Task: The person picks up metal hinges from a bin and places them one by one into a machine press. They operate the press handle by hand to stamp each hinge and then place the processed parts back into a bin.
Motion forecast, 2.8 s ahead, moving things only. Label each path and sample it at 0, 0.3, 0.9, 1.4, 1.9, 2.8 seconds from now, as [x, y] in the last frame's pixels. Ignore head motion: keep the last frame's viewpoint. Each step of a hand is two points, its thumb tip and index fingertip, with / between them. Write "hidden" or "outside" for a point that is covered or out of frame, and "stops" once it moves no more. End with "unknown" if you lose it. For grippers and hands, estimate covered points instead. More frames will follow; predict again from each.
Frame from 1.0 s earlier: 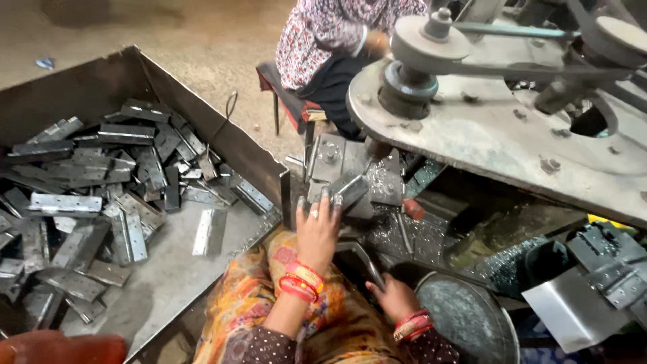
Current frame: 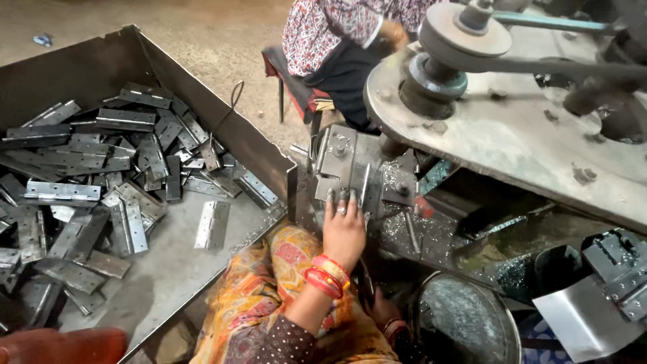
steel hinge: [364, 188] [362, 173] [362, 157] [367, 164] [366, 154] [382, 185]
metal press handle: [367, 283] [375, 272] [374, 264] [370, 280] [363, 284] [377, 269]
left hand: [359, 219]/[355, 207] [364, 200]/[355, 189] [359, 184]/[355, 176] [362, 201]/[359, 187] [359, 188]/[357, 177] [381, 200]/[383, 191]
right hand: [360, 296]/[372, 290] [372, 289]/[386, 290] [372, 286]/[386, 287] [364, 297]/[375, 295] [356, 297]/[363, 294] [374, 285]/[381, 288]

